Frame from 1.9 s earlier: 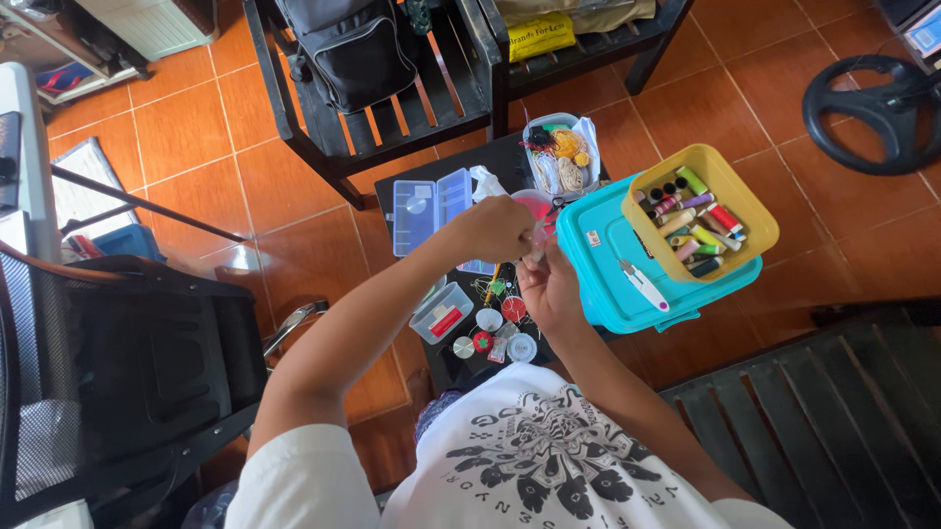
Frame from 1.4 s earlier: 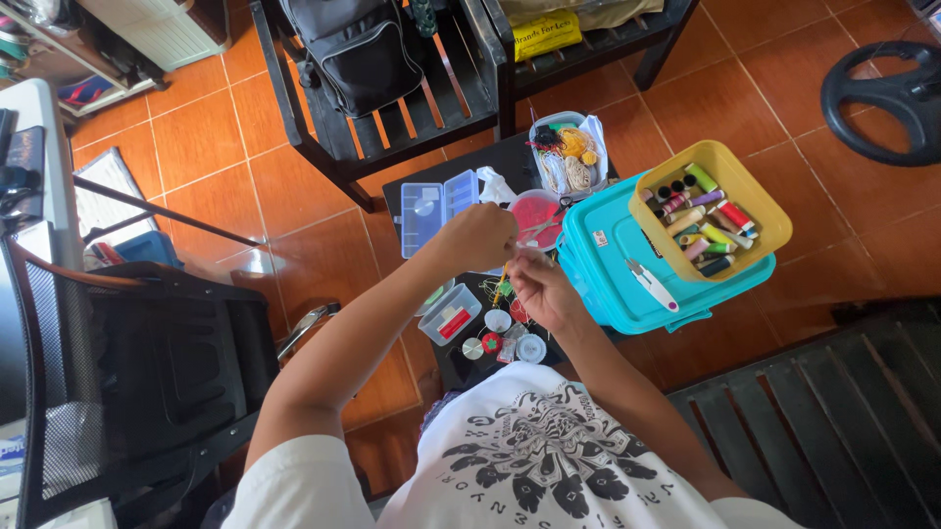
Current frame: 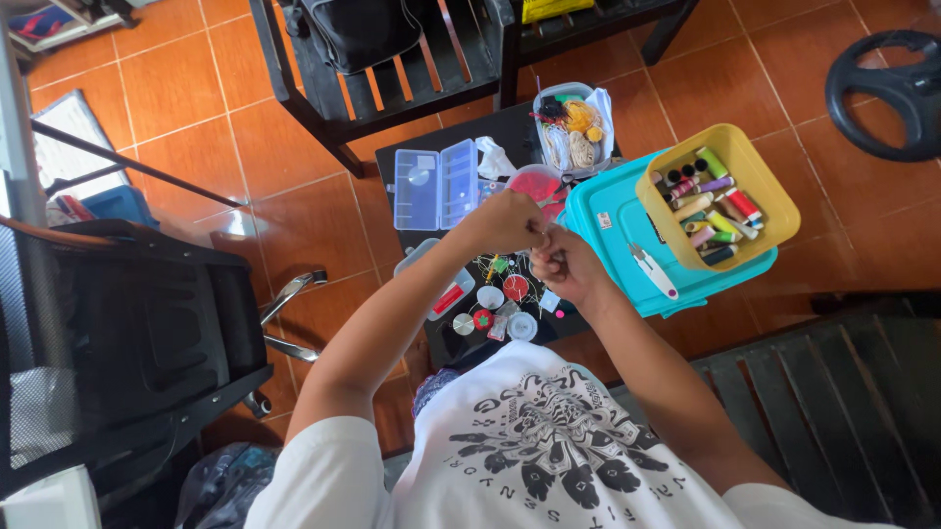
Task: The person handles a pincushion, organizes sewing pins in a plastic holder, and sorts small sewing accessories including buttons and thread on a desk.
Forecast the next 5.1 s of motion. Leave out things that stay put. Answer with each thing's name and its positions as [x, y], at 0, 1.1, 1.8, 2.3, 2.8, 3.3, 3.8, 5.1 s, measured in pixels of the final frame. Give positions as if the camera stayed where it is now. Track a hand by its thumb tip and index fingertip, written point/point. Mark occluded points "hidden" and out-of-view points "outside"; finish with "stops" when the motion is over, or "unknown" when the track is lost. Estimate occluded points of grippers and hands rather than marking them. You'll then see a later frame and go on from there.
small clear plastic bag: hidden [513, 254] [464, 264] [454, 288] [452, 288] [457, 269] [464, 279] [383, 291]
left hand: [539, 244]/[533, 235] [499, 259]/[494, 259] [460, 283]/[456, 272] [446, 298]/[442, 292] [444, 307]/[439, 296] [449, 278]/[450, 270] [450, 289]/[450, 284] [360, 304]/[358, 297]
right hand: [546, 242]/[554, 245] [518, 265]/[528, 271] [469, 277]/[466, 277] [464, 289]/[461, 303] [462, 295]/[454, 302] [482, 269]/[459, 275] [468, 288]/[463, 289] [398, 298]/[396, 302]

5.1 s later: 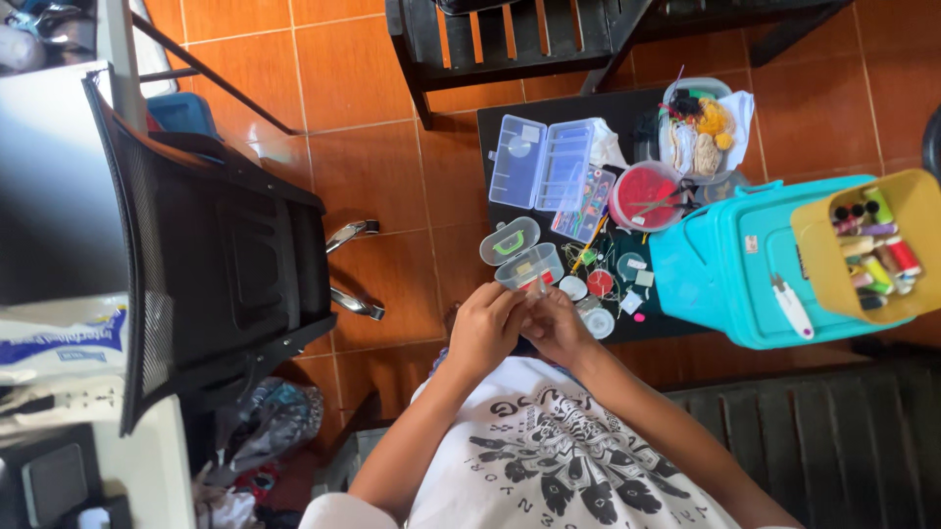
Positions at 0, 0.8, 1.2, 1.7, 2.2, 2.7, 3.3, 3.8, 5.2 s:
small clear plastic bag: [534, 291] [641, 288] [647, 267] [657, 246] [625, 242] [627, 254] [732, 251] [771, 262] [752, 274]
left hand: [525, 307]/[526, 299] [638, 294]/[645, 283] [649, 258]/[648, 259] [628, 255]/[635, 246] [613, 233]/[609, 215] [656, 233]/[649, 200] [720, 238]/[719, 216] [758, 277]/[758, 244] [767, 321]/[762, 260]
right hand: [532, 296]/[530, 301] [646, 287]/[636, 290] [669, 266]/[660, 267] [683, 259]/[671, 264] [640, 250]/[631, 256] [617, 250]/[619, 255] [755, 262]/[737, 279] [791, 285]/[776, 287] [781, 288]/[767, 288]

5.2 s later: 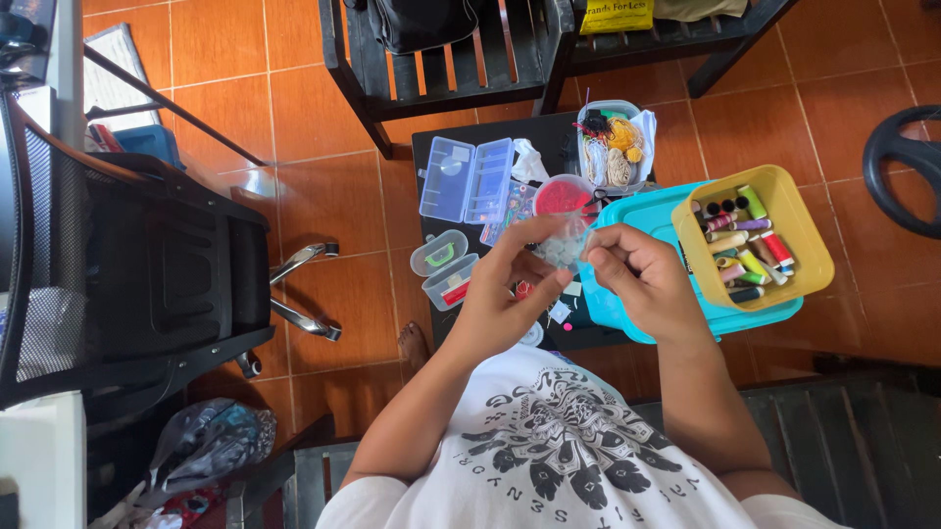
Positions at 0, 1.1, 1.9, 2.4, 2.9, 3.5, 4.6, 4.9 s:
small clear plastic bag: [563, 242] [558, 257] [546, 257] [487, 263] [530, 259] [553, 239] [526, 278] [517, 295]
left hand: [569, 280]/[557, 226] [559, 261]/[551, 242] [537, 254]/[532, 237] [475, 257]/[462, 238] [517, 259]/[514, 218] [556, 257]/[558, 200] [527, 273]/[517, 254] [524, 284]/[513, 262]
right hand: [595, 256]/[590, 259] [574, 261]/[578, 261] [547, 267]/[551, 265] [537, 281]/[544, 283] [564, 234]/[535, 255] [564, 239]/[574, 231] [535, 265]/[538, 261] [566, 269]/[568, 263]

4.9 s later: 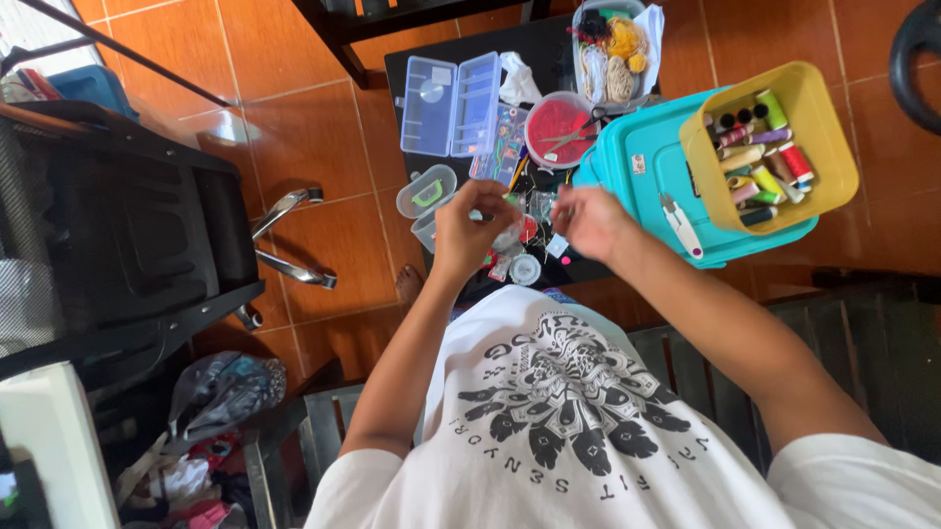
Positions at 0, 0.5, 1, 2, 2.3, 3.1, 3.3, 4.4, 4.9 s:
small clear plastic bag: [509, 229] [520, 223] [525, 226] [564, 195] [558, 174] [506, 134] [475, 145] [493, 146] [559, 147]
left hand: [516, 217]/[503, 193] [529, 225]/[507, 185] [534, 222]/[509, 174] [573, 198]/[556, 145] [568, 179]/[555, 126] [504, 137]/[500, 103] [472, 148]/[471, 124] [486, 146]/[477, 109] [556, 169]/[532, 71]
right hand: [562, 196]/[563, 189] [538, 192]/[530, 189] [545, 197]/[530, 194] [570, 188]/[568, 180] [566, 170]/[561, 158] [534, 118]/[534, 107] [547, 145]/[547, 144] [535, 140]/[535, 137] [582, 165]/[586, 169]

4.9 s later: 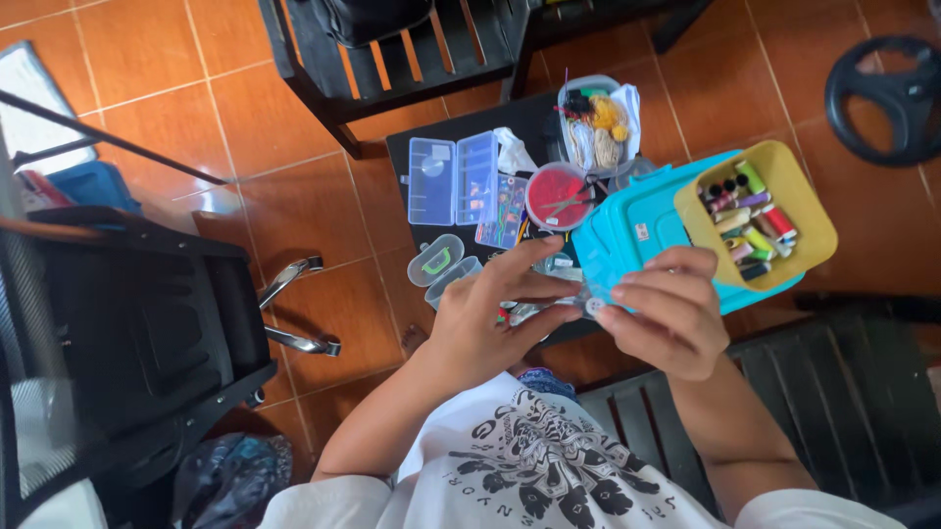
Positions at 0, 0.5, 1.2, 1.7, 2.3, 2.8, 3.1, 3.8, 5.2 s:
small clear plastic bag: [576, 300] [662, 344] hidden hidden hidden hidden hidden hidden hidden
white fabric scrap with button: [563, 307] [563, 307] [563, 307] [561, 294] [583, 285] [587, 313] [606, 332] [630, 328] [630, 333]
small white button: [594, 307] [678, 344] hidden hidden hidden hidden hidden hidden hidden
left hand: [573, 312]/[548, 239] [648, 353]/[628, 283] [511, 268]/[512, 249] [492, 289]/[496, 278] [557, 312]/[551, 276] [578, 321]/[571, 331] [590, 334]/[580, 354] [615, 331]/[616, 344] [630, 330]/[624, 315]
right hand: [596, 303]/[602, 315] [677, 342]/[699, 346] [585, 302]/[586, 299] [562, 299]/[566, 295] [592, 283]/[599, 286] [612, 319]/[612, 304] [636, 330]/[642, 312] [635, 346]/[655, 335] [647, 326]/[656, 321]

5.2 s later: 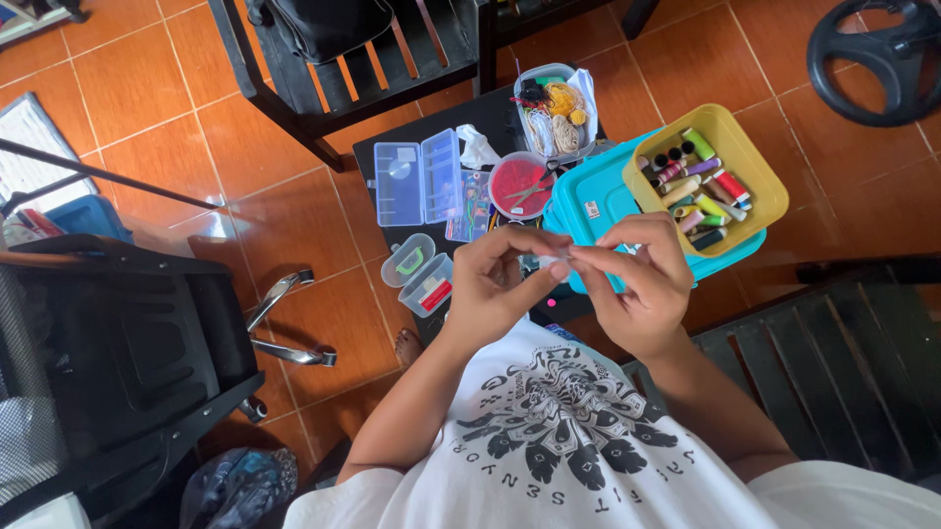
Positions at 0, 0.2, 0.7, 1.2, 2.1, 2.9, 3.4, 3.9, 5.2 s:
white fabric scrap with button: [554, 264] [557, 263] [582, 277] [568, 264] [564, 257] [574, 269] [575, 284] [583, 301] [591, 298]
white thread snips: [641, 237] [641, 237] [641, 237] [641, 237] [632, 246] [657, 271] [614, 254] [645, 330] [643, 316]
left hand: [560, 266]/[553, 252] [560, 274]/[545, 257] [568, 281]/[558, 268] [571, 287]/[554, 245] [557, 269]/[562, 249] [570, 281]/[573, 254] [563, 297]/[562, 290] [564, 310]/[565, 303] [569, 309]/[578, 294]
right hand: [576, 259]/[577, 247] [578, 260]/[571, 255] [586, 259]/[592, 255] [586, 266]/[581, 277] [633, 265]/[648, 246] [645, 296]/[625, 270] [600, 277]/[593, 279] [635, 334]/[636, 308] [624, 317]/[639, 296]

